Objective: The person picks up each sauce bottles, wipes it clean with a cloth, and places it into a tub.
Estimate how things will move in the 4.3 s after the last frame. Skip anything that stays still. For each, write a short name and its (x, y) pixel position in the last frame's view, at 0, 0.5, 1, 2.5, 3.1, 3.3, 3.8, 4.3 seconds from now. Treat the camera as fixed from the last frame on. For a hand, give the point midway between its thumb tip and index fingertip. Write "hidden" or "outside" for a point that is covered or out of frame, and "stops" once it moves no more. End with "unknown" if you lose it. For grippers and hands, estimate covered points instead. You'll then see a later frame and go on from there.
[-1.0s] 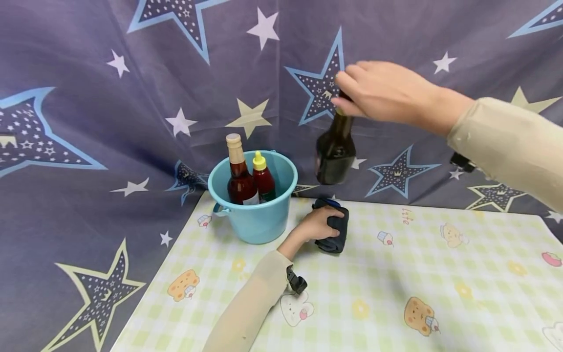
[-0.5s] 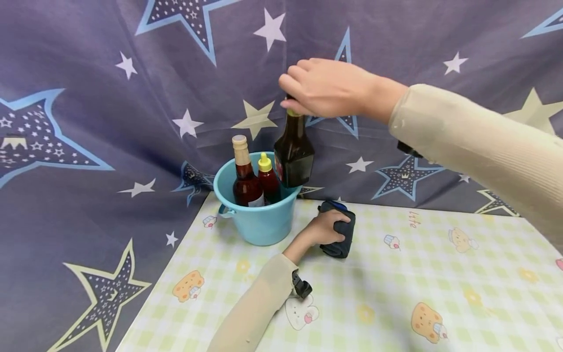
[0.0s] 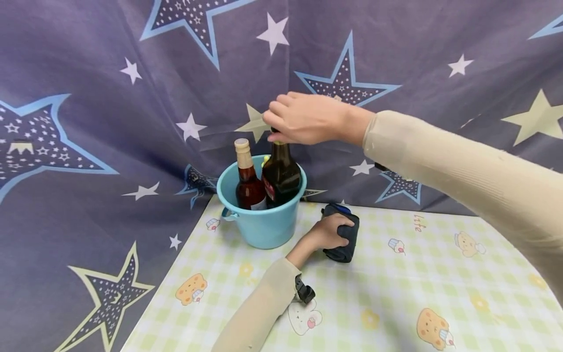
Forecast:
dark sauce bottle with black cap: (281, 173) (282, 187) (281, 194) stops
right hand: (267, 131) (269, 158) (269, 172) (267, 185) (270, 185) (270, 185) (272, 180) unknown

